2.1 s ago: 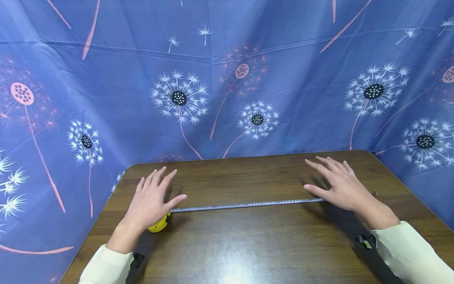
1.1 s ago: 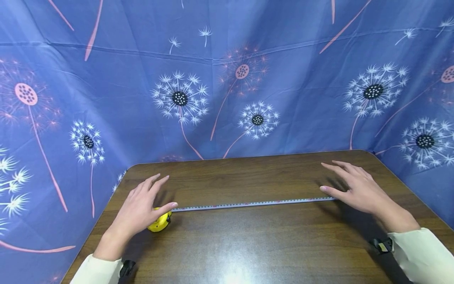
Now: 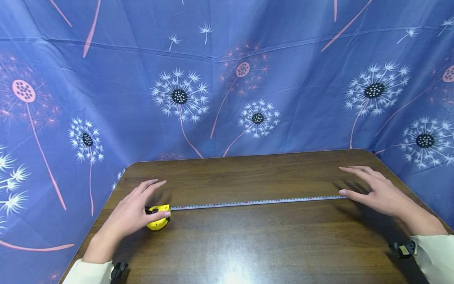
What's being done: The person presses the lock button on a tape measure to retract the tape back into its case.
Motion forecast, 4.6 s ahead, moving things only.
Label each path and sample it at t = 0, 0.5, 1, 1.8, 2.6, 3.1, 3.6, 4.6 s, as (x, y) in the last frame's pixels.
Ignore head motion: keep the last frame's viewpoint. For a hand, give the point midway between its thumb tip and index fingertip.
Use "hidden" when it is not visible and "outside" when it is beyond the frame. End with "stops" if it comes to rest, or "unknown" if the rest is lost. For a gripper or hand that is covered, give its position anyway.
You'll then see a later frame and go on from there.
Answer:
left hand: (169, 199) (167, 207) (165, 212) (165, 216) stops
right hand: (348, 181) (359, 184) (364, 187) (373, 193) (375, 195) (377, 195) stops

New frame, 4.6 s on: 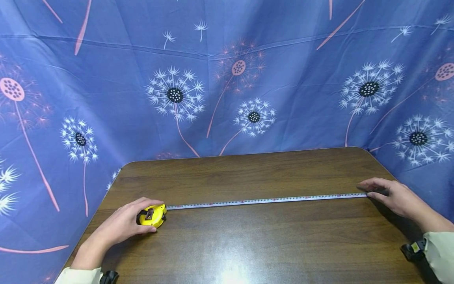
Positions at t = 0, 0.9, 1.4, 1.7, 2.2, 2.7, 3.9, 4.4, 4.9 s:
yellow tape measure: (152, 215) (150, 214) (148, 211) (146, 210) (146, 209) (145, 208) (142, 205) stops
left hand: (162, 219) (159, 217) (156, 214) (155, 213) (154, 211) (153, 210) (151, 207) stops
right hand: (373, 191) (377, 188) (379, 187) (378, 184) (379, 184) (377, 184) (378, 183) stops

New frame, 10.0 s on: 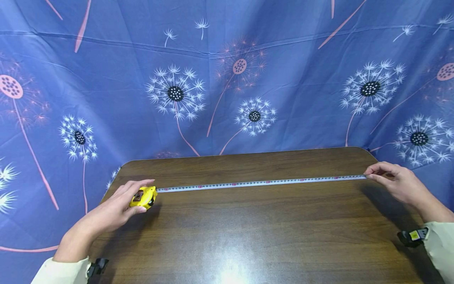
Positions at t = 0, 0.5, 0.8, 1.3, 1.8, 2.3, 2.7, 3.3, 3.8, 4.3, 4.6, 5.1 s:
right hand: (374, 175) (373, 175) (373, 176) (371, 176) (369, 177) (367, 177) (366, 177) (362, 177) (360, 177) (357, 180) (355, 181) (351, 181)

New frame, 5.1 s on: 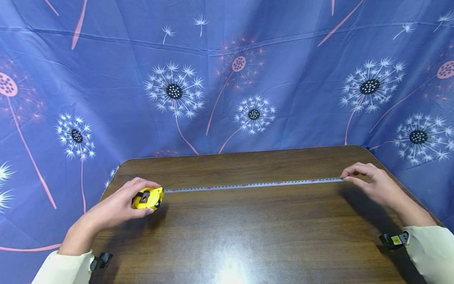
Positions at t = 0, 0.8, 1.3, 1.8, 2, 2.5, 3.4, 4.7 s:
right hand: (352, 179) (349, 179) (346, 179) (344, 180) (342, 180) (339, 182) (333, 183) (325, 183)

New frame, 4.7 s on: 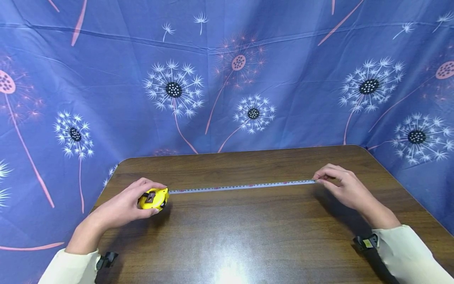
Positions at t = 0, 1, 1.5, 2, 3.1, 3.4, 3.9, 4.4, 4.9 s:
yellow tape measure: (154, 199) (156, 199) (158, 198) (159, 198) (160, 199) (162, 199) stops
left hand: (163, 202) (166, 202) (167, 201) (168, 201) (171, 202) stops
right hand: (323, 182) (316, 183) (313, 183) (309, 185) (305, 186) (303, 186) (301, 186) stops

